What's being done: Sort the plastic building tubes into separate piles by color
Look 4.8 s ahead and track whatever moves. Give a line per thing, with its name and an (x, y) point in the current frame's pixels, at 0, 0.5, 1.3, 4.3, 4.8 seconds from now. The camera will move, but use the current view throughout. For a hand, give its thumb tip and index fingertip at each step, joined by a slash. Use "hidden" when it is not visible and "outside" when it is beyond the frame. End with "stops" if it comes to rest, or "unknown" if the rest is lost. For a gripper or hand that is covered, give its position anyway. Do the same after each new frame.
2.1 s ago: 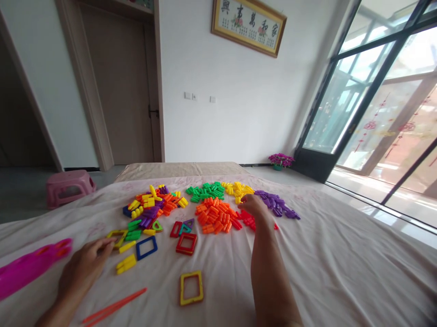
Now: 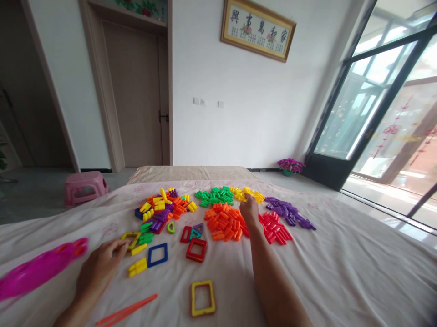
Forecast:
pink paw-shaped plastic plate: (42, 267) (42, 267) (42, 267) hidden (141, 199)
right hand: (244, 202)/(243, 194) (182, 227)/(174, 228) (135, 278)/(132, 268) (199, 223)/(191, 225) (199, 224)/(191, 225)

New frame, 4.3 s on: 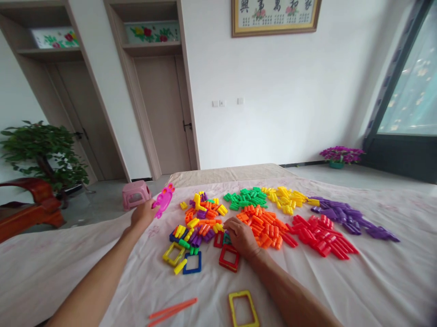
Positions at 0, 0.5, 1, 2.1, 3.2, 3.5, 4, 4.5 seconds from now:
pink paw-shaped plastic plate: hidden (176, 205) hidden (195, 203) (206, 215) (206, 219) (137, 224) (135, 237)
yellow tube block: hidden hidden hidden (222, 232) (222, 232) (222, 232) (223, 236) (283, 200)
green triple tube block: (193, 250) (193, 250) (193, 250) (194, 260) (189, 273) stops
blue square frame tile: (193, 263) (193, 263) (193, 263) (190, 272) (189, 275) stops
right hand: (231, 230)/(222, 231) (230, 230)/(222, 231) (230, 231)/(222, 232) (230, 231)/(222, 232) (234, 226)/(228, 225) (233, 229)/(222, 225) (220, 239)/(216, 232) (278, 201)/(281, 197)

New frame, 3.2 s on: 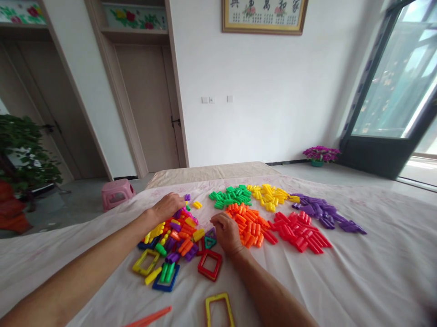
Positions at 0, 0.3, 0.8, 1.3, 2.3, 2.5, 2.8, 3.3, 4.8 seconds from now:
pink paw-shaped plastic plate: (188, 214) (187, 218) (109, 227) (105, 242) (99, 246) stops
yellow tube block: (199, 234) (199, 234) (200, 237) (265, 198) hidden hidden hidden hidden hidden
yellow tube block: hidden hidden hidden (188, 224) (189, 226) (191, 225) (207, 212) hidden hidden
left hand: (184, 207)/(184, 211) (185, 211)/(186, 214) (95, 247)/(99, 229) (107, 250)/(104, 238) (129, 247)/(138, 240) stops
right hand: (217, 224)/(209, 224) (214, 228)/(204, 224) (201, 240)/(198, 233) (261, 198)/(264, 194) (189, 235)/(185, 224) (194, 229)/(192, 226) (210, 211)/(210, 212) (243, 199)/(245, 194) (206, 221)/(202, 218)

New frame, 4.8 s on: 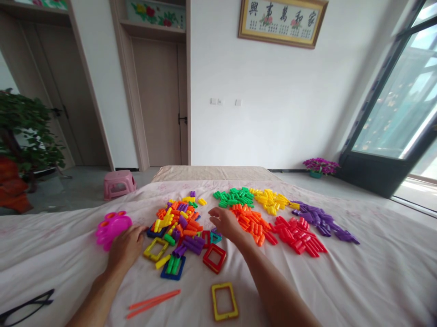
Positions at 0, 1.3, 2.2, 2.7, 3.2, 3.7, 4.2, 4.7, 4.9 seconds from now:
orange tube block: hidden (188, 234) (188, 234) (188, 234) (187, 234) (200, 225) (204, 219) hidden hidden
right hand: (213, 217)/(209, 214) (238, 206)/(235, 204) (215, 216)/(211, 217) (227, 212)/(223, 211) (192, 232)/(190, 235) (203, 220)/(200, 223) (207, 219)/(204, 215) (243, 206)/(237, 203) (245, 203)/(241, 200)

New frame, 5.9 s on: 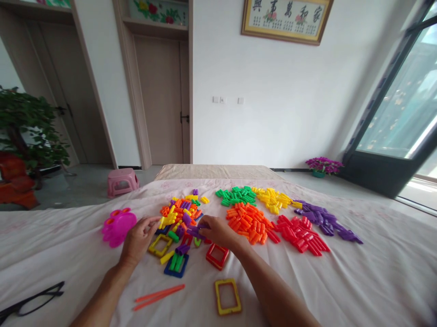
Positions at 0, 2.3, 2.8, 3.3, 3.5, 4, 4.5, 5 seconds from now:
left hand: (159, 223)/(161, 220) (193, 234)/(189, 228) unknown

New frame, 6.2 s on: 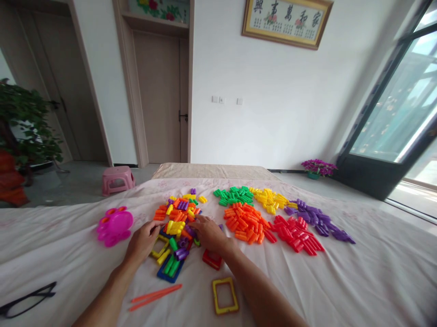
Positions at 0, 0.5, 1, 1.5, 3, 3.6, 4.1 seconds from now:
right hand: (197, 230)/(188, 228) (208, 214)/(205, 214) (251, 201)/(248, 200) (196, 233)/(188, 236) (212, 209)/(212, 215) (225, 211)/(222, 215) (196, 232)/(198, 225)

